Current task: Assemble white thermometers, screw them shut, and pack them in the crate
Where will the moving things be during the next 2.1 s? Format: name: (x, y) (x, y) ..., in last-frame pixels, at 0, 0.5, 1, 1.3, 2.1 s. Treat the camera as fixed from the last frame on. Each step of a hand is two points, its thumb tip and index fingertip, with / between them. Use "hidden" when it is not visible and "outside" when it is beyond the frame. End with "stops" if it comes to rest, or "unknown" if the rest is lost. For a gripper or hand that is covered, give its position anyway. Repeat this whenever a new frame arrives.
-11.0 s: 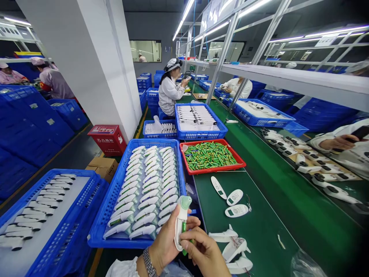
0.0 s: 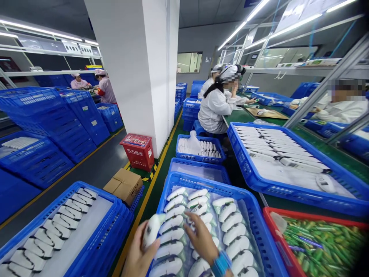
white thermometer with pale green head: (152, 230) (184, 185) (191, 206) (189, 198) (181, 185)
left hand: (157, 238)/(151, 222) (186, 187)/(184, 183) (194, 196)/(193, 199) (188, 193)/(190, 197) (180, 199)/(176, 192)

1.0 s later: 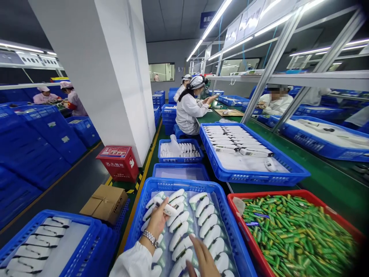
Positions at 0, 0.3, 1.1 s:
white thermometer with pale green head: (167, 208) (166, 201) (161, 190)
left hand: (169, 198)/(169, 201) (163, 196)/(167, 199) (159, 204)/(156, 198)
right hand: (190, 258)/(185, 233) (167, 202)/(166, 198) (164, 187)/(166, 189)

